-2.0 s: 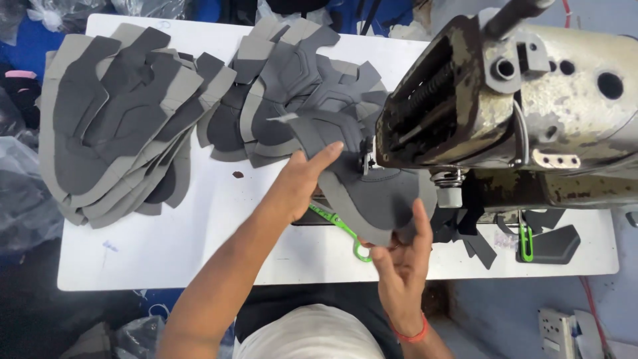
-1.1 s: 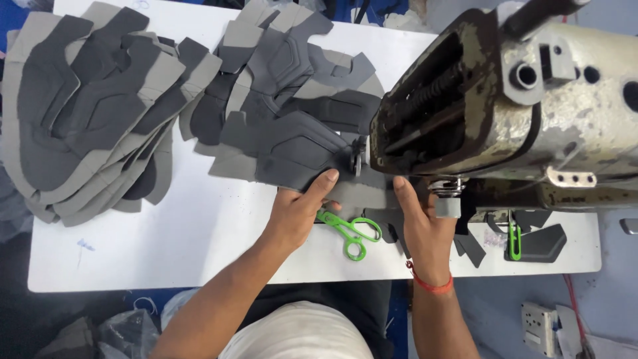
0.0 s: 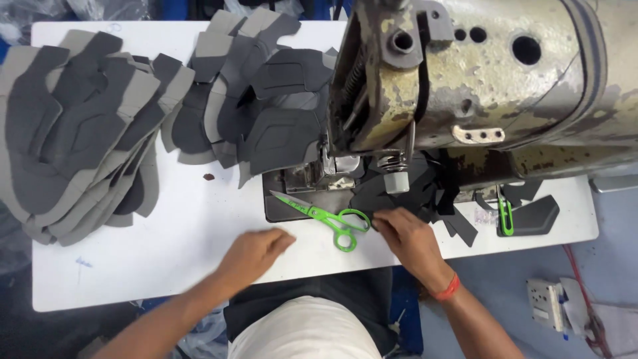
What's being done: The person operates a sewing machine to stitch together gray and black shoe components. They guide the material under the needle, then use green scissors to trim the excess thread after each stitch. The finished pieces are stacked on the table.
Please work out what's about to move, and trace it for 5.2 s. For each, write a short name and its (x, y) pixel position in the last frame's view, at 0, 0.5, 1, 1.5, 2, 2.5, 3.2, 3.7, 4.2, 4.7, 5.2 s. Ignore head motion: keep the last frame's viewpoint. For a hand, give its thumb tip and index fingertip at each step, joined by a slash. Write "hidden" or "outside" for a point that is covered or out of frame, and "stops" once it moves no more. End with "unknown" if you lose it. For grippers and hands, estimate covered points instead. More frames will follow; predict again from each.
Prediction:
gray and black shoe upper: (70, 125) (70, 125) (70, 125) (70, 125) (70, 125) (74, 115) outside (275, 224) (319, 229) (314, 225) (300, 225)
black angled fabric strip: hidden hidden hidden (409, 220) (288, 227) (286, 226) (252, 262) (323, 253) (405, 244) (286, 255) (276, 256)
left hand: (292, 240)/(289, 237) (282, 247)/(273, 249) (278, 246)/(267, 249) (274, 254)/(265, 257) (69, 171)/(52, 167) (43, 147)/outside outside (204, 304)/(207, 271) (271, 268)/(277, 243) (263, 266)/(273, 255) (258, 268)/(274, 251)
right hand: (375, 224)/(376, 215) (368, 115)/(369, 98) (396, 94)/(400, 88) (420, 231)/(424, 209) (310, 254)/(305, 240) (308, 257)/(305, 245) (276, 288)/(269, 278) (309, 293)/(307, 286) (417, 262)/(418, 249) (315, 291)/(313, 272) (299, 289)/(297, 273)

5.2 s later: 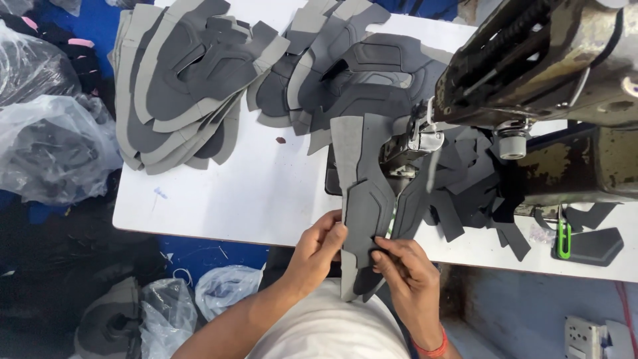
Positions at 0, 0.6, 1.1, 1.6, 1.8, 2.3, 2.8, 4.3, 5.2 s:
gray and black shoe upper: (379, 199) (382, 203) (382, 206) (399, 205) (397, 206) (397, 219) (403, 219) (404, 220) (423, 226)
black angled fabric strip: (359, 221) (353, 222) (354, 220) (363, 228) (361, 229) (348, 230) (349, 229) (350, 230) (382, 253)
left hand: (342, 228)/(354, 217) (361, 242)/(362, 224) (360, 240)/(362, 225) (370, 249)/(367, 233) (376, 257)/(373, 236) (374, 255)/(371, 241) (375, 250)/(369, 235) (375, 250)/(369, 232) (400, 274)/(398, 257)
right hand: (377, 257)/(377, 241) (376, 255)/(374, 239) (386, 251)/(394, 228) (394, 258)/(398, 234) (390, 261)/(397, 250) (444, 248)/(456, 227) (433, 260)/(438, 239) (432, 260)/(435, 242) (418, 283)/(427, 266)

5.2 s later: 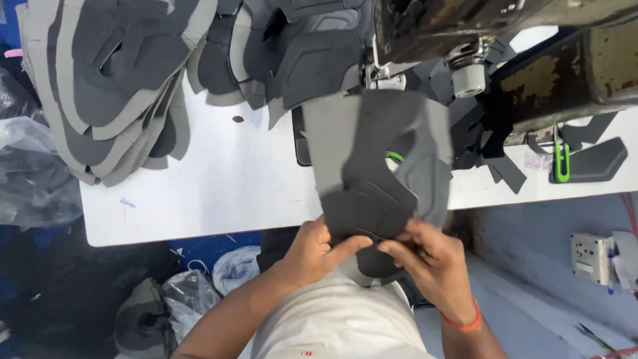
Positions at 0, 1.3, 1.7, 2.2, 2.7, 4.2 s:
gray and black shoe upper: (379, 184) (394, 179) (380, 173) (368, 177) (373, 167) (374, 126)
black angled fabric strip: (344, 221) (356, 214) (336, 209) (327, 212) (339, 202) (351, 151)
left hand: (364, 240)/(362, 222) (369, 170)/(337, 186) (358, 161)/(325, 176) (338, 171)/(331, 186) (345, 155)/(329, 174) (351, 94)/(331, 103)
right hand: (387, 245)/(394, 225) (389, 238)/(403, 228) (361, 242)/(371, 227) (360, 248)/(367, 232) (372, 231)/(380, 216) (383, 169)/(420, 104)

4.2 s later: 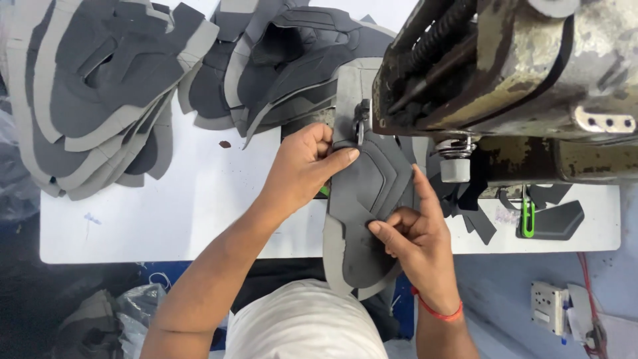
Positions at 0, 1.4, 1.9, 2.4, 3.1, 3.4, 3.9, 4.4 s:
gray and black shoe upper: (371, 184) (366, 156) (367, 142) (347, 134) (338, 131) (334, 135) (338, 126) (342, 90)
black angled fabric strip: (347, 204) (349, 174) (356, 160) (351, 154) (360, 144) (360, 145) (360, 144) hidden
left hand: (353, 154)/(333, 158) (343, 188)/(331, 147) (343, 164)/(331, 125) (339, 138)/(335, 97) (348, 156)/(340, 112) (344, 153)/(342, 118) (343, 141)/(347, 104) (346, 116)/(346, 80)
right hand: (375, 225)/(414, 167) (384, 201)/(404, 152) (386, 174)/(408, 136) (374, 169)/(389, 143) (365, 160)/(374, 145) (394, 146)/(394, 146) (395, 145)/(389, 149) (375, 197)/(365, 210)

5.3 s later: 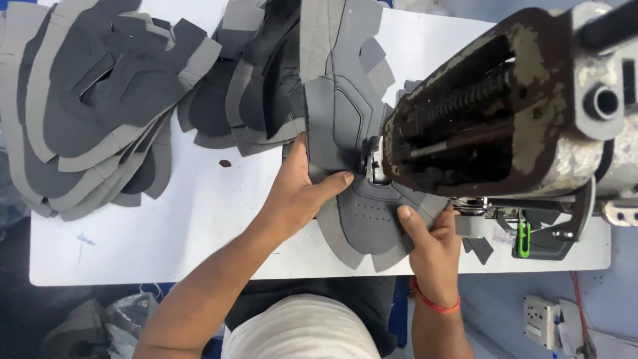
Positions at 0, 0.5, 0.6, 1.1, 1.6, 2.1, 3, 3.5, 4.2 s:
gray and black shoe upper: (274, 80) (274, 80) (274, 80) (274, 80) (248, 101) (162, 172) (295, 47) stops
gray and black shoe upper: (359, 145) (352, 136) (353, 136) (355, 137) (343, 162) (343, 162) (343, 162) (345, 155) (326, 142)
green-handled scissors: (366, 241) (366, 241) (366, 241) (366, 241) (330, 243) (254, 315) (315, 222) (335, 220) (335, 220)
left hand: (349, 176)/(336, 132) (358, 175)/(332, 131) (360, 175)/(333, 131) (348, 173)/(324, 133) (236, 71)/(228, 64) (161, 206)/(131, 180) (200, 118)/(149, 108) (344, 165)/(341, 169) (350, 169)/(353, 177)
right hand: (412, 209)/(422, 188) (415, 182)/(417, 172) (420, 178)/(422, 169) (422, 203)/(414, 189) (353, 262)/(362, 254) (316, 337)/(290, 316) (310, 253)/(343, 246) (379, 249)/(399, 228) (408, 187)/(413, 171)

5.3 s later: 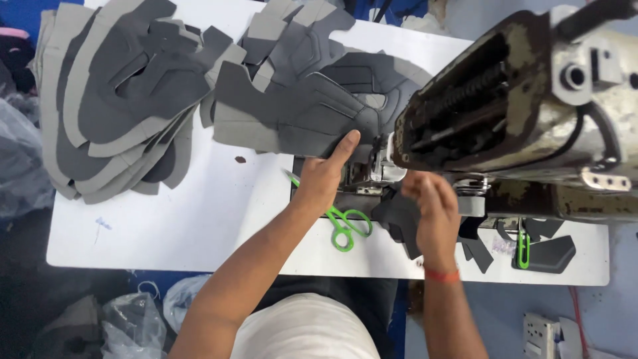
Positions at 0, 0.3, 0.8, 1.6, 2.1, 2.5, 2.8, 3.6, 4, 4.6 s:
gray and black shoe upper: (324, 110) (325, 103) (346, 105) (339, 82) (334, 105) (314, 122) (342, 126) (330, 140) (304, 122) (339, 109)
left hand: (353, 138)/(356, 138) (359, 132)/(361, 125) (367, 130)/(366, 119) (383, 125)/(379, 120) (365, 131)/(362, 124) (353, 158)/(352, 166) (361, 158)/(355, 179) (360, 184)/(357, 169) (294, 156)/(315, 169) (107, 102)/(92, 97)
right hand: (425, 184)/(412, 176) (410, 134)/(404, 125) (418, 149)/(415, 124) (440, 146)/(439, 132) (442, 151)/(440, 144) (431, 194)/(430, 189) (437, 232)/(437, 223) (464, 173)/(460, 160) (429, 225)/(434, 217) (445, 235)/(458, 235)

